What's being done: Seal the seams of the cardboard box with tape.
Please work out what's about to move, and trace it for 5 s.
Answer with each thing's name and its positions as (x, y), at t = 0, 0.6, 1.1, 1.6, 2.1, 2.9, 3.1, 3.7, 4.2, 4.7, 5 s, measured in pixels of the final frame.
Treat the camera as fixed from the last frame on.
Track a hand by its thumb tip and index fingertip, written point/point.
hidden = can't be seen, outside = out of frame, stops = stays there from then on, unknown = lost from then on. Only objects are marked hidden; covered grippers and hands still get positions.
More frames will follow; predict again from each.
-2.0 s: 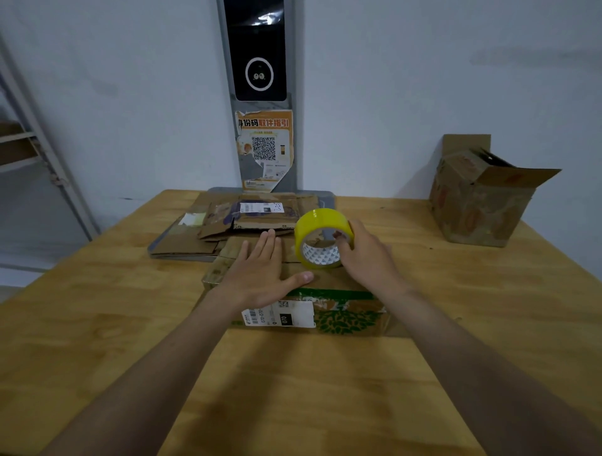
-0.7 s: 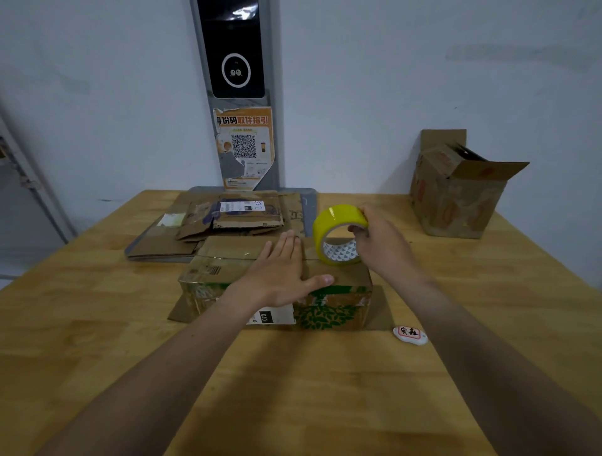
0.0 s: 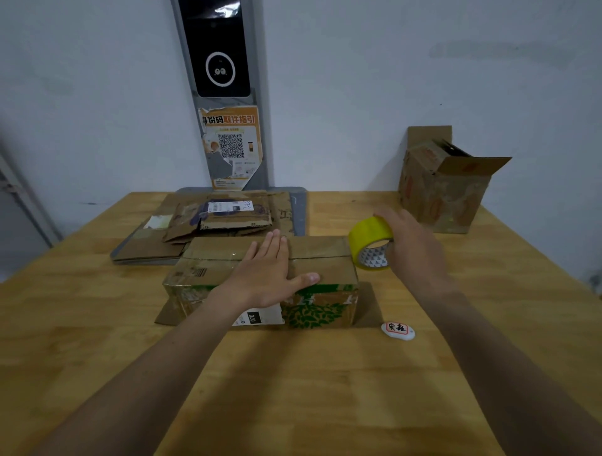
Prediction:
cardboard box with green tree print: (263, 283) (264, 283) (263, 283) (244, 294) (223, 343) (330, 345) (343, 312) (349, 249) stops
yellow tape roll: (372, 243) (378, 265) (374, 265) (368, 287) outside outside outside outside (342, 306) (345, 309) (343, 319)
left hand: (316, 276)/(284, 236) (318, 277)/(285, 236) (357, 273)/(336, 238) (350, 291)/(335, 246) (282, 361)/(306, 302) (302, 360)/(319, 331) (318, 319)/(335, 297) (324, 251)/(314, 250) (350, 279)/(338, 282) (349, 283)/(356, 296) (350, 292)/(354, 305)
right hand: (398, 244)/(377, 212) (402, 266)/(382, 238) (393, 268)/(372, 241) (381, 286)/(364, 261) (324, 294)/(309, 283) (357, 363)/(341, 329) (366, 320)/(355, 294) (338, 255)/(337, 242) (337, 261)/(336, 239) (341, 273)/(336, 237) (340, 273)/(336, 238)

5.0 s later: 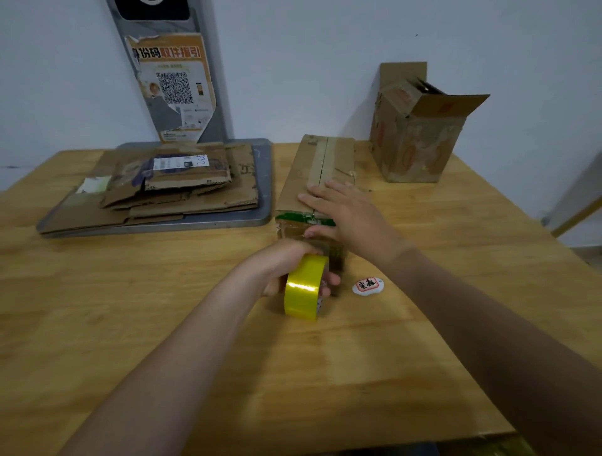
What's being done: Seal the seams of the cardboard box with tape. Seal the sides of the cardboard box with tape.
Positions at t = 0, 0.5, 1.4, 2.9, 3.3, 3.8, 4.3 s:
yellow tape roll: (306, 287) (326, 294) (317, 309) (320, 314) (312, 308) (287, 311) (247, 295)
small white oval cutter: (368, 286) (366, 283) (320, 230) (384, 286) stops
left hand: (319, 251)/(323, 264) (317, 246)/(323, 255) (321, 245)/(327, 252) (322, 257)/(322, 261) (324, 262)/(319, 257) (293, 249)/(297, 258) (256, 214)/(258, 210)
right hand: (308, 231)/(302, 193) (375, 293)/(362, 292) (311, 229)/(320, 226) (334, 201)/(330, 179) (312, 231)/(306, 197) (312, 238)/(307, 199) (317, 244)/(306, 198)

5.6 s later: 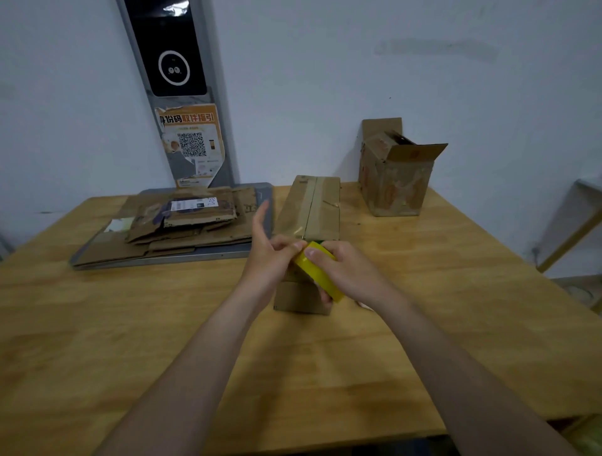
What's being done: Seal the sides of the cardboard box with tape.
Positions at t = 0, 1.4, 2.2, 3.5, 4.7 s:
cardboard box with green tree print: (309, 235) (309, 235) (310, 218) (299, 247) (298, 247)
yellow tape roll: (320, 270) (365, 240) (351, 234) (349, 259) (348, 258)
left hand: (299, 242)/(280, 208) (254, 224)/(256, 223) (275, 216)/(271, 203) (318, 236)/(309, 217) (338, 261)/(333, 242)
right hand: (305, 247)/(310, 267) (356, 217)/(373, 243) (349, 216)/(364, 236) (341, 237)/(363, 257) (341, 240)/(357, 260)

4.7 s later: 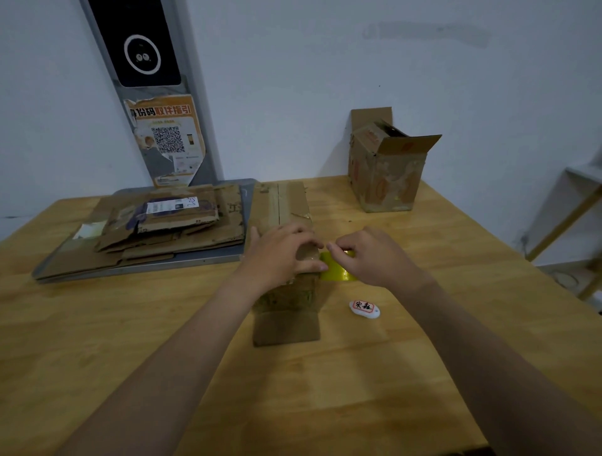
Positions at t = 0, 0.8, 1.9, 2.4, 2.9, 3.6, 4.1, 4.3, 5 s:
cardboard box with green tree print: (284, 254) (281, 255) (269, 255) (269, 257) (263, 258) (264, 253) (260, 239) (254, 209) (261, 249)
yellow tape roll: (340, 265) (337, 267) (306, 291) (302, 279) (298, 281) (302, 286) (313, 278) (317, 256) (289, 193)
left hand: (329, 268)/(323, 246) (268, 284)/(285, 248) (263, 254)/(277, 238) (268, 255)/(280, 240) (207, 268)/(199, 240) (212, 301)/(196, 298) (235, 294)/(226, 292) (219, 250)/(191, 239) (194, 101)/(196, 69)
right hand: (331, 244)/(350, 267) (334, 243)/(357, 265) (299, 284)/(308, 289) (289, 265)/(305, 276) (283, 264)/(303, 277) (276, 271)/(303, 283) (298, 258)/(315, 274) (308, 230)/(308, 248) (330, 145)/(297, 151)

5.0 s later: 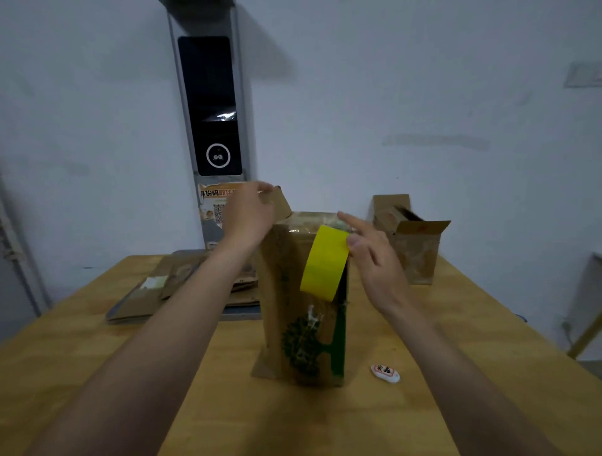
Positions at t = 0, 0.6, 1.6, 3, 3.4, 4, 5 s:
cardboard box with green tree print: (303, 301) (305, 295) (308, 288) (312, 289) (312, 289) (301, 290) (309, 288)
yellow tape roll: (325, 262) (297, 276) (275, 295) (284, 295) (282, 299) (278, 298) (254, 238)
small white oval cutter: (385, 373) (385, 373) (385, 373) (377, 303) (350, 240) (314, 256) (337, 260)
left hand: (265, 199)/(268, 180) (317, 245)/(298, 239) (300, 254)/(301, 269) (306, 256)/(307, 272) (308, 259)/(311, 273) (300, 256)/(298, 273) (268, 204)/(258, 201)
right hand: (354, 234)/(332, 235) (325, 226)/(311, 223) (307, 244)/(316, 227) (377, 302)/(370, 301) (348, 237)/(344, 248) (302, 252)/(317, 258) (328, 258)/(337, 267)

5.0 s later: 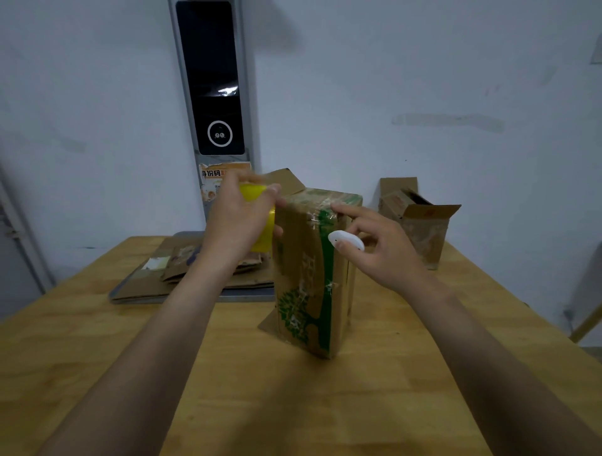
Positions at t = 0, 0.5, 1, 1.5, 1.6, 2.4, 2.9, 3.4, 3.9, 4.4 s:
cardboard box with green tree print: (315, 271) (318, 270) (319, 269) (315, 269) (316, 269) (322, 263) (330, 236) (323, 305) stops
yellow tape roll: (258, 217) (277, 197) (277, 195) (275, 194) (276, 196) (276, 296) (280, 220) (285, 270) (287, 268) (309, 257)
small white oval cutter: (345, 242) (375, 318) (371, 347) stops
left hand: (273, 182)/(263, 178) (318, 197)/(300, 185) (311, 192)/(299, 185) (311, 190)/(300, 185) (311, 192)/(300, 185) (309, 281)/(288, 272) (308, 223)/(282, 199) (313, 271)/(289, 255) (309, 270)/(290, 257) (310, 234)/(319, 228)
right hand: (336, 240)/(345, 249) (369, 320)/(369, 318) (371, 212)/(363, 202) (312, 218)/(315, 202) (308, 229)/(319, 195) (340, 288)/(349, 275) (350, 237)/(373, 202) (334, 276)/(336, 266) (331, 273)/(332, 265) (303, 259)/(304, 267)

